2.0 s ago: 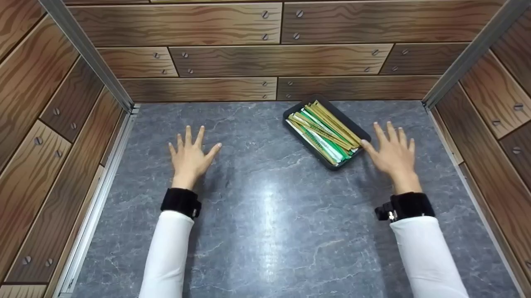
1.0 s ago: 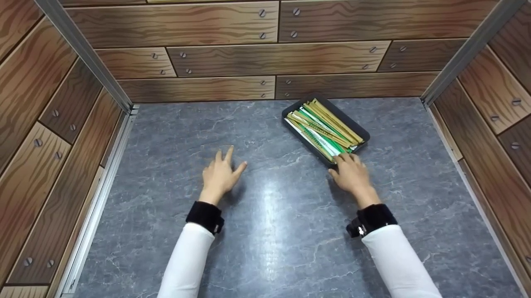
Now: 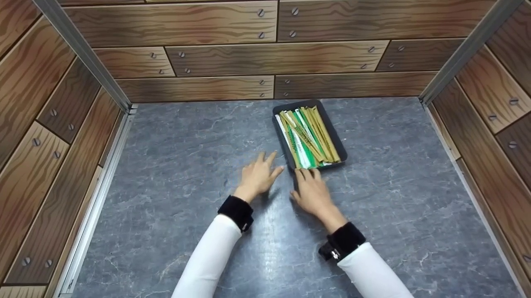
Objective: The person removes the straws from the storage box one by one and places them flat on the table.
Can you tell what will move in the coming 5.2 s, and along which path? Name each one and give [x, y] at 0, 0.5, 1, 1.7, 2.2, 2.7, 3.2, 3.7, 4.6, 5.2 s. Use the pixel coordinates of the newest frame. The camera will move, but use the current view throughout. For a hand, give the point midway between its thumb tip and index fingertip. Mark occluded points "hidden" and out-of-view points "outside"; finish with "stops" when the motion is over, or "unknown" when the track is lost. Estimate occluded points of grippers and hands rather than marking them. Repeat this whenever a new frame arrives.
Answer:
black plastic tray: [309, 136] [301, 140] [290, 146] [271, 162] [267, 168] [266, 168] [268, 174] stops
brown paper-wrapped straw: hidden hidden hidden hidden hidden hidden [289, 175] [289, 175] [321, 173] [367, 169]
left hand: [287, 162] [288, 161] [278, 167] [256, 182] [248, 169] [246, 165] [248, 169] stops
right hand: [301, 183] [295, 191] [287, 201] [298, 200] [289, 200] [290, 176] [296, 185] [297, 182] [329, 179] [374, 175]

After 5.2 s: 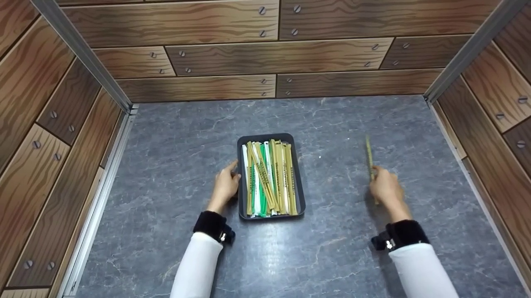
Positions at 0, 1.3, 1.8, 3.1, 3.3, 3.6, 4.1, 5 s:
brown paper-wrapped straw: [371, 170] [395, 173] stops
brown paper-wrapped straw: hidden hidden [277, 176] [278, 175] [280, 176] [283, 173] [303, 165] [381, 167]
right hand: [378, 175] [370, 166] [288, 182] [289, 182] [291, 182] [293, 178] [313, 170] [385, 171]

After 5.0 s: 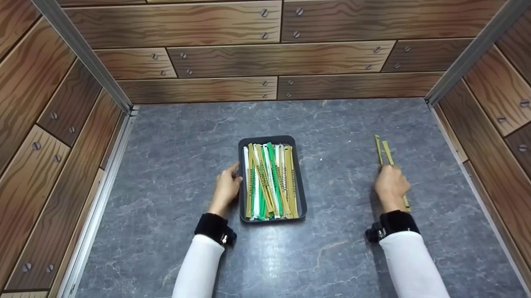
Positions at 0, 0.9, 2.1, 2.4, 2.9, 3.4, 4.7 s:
brown paper-wrapped straw: hidden hidden hidden [282, 180] [284, 178] [327, 167] [380, 174]
right hand: [386, 174] [331, 175] [287, 184] [285, 182] [289, 180] [336, 171] [387, 179]

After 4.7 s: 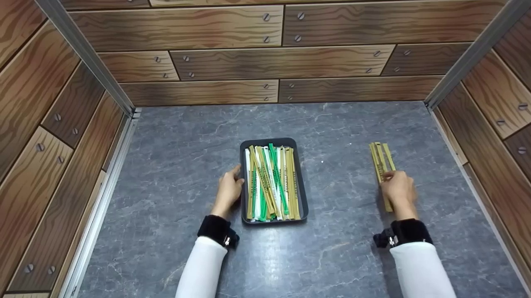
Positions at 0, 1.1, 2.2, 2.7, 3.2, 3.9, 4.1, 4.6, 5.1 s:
green wrapped straw: [279, 180] [279, 180] [281, 180] [289, 175] [325, 172] [364, 175] [367, 177] [374, 178] [374, 178]
right hand: [388, 181] [289, 185] [290, 180] [299, 179] [334, 178] [371, 180] [373, 181] [377, 184] [378, 183]

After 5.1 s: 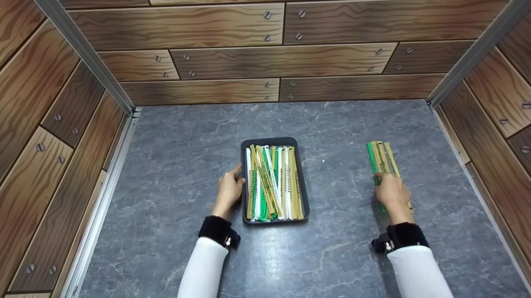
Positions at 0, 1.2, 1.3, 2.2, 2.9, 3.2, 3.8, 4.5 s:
white paper-wrapped straw: hidden [274, 180] [274, 180] [295, 177] [358, 175] [372, 177] stops
right hand: [380, 183] [280, 184] [280, 184] [303, 179] [363, 177] [376, 179] [378, 179] [309, 180]

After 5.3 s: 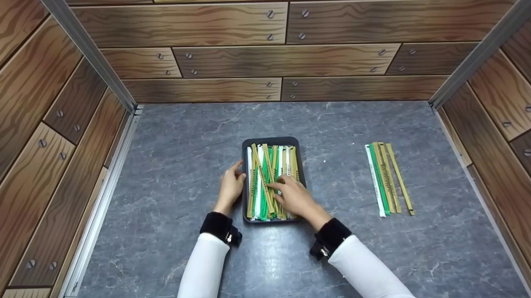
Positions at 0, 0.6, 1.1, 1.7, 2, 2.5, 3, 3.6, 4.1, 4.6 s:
brown paper-wrapped straw: [272, 179] [276, 178] [277, 180] [298, 176] [330, 173] [390, 177] [395, 178] stops
right hand: [277, 193] [282, 192] [285, 189] [309, 184] [340, 182] [389, 184] [404, 184] [391, 177] [314, 184] [292, 187]

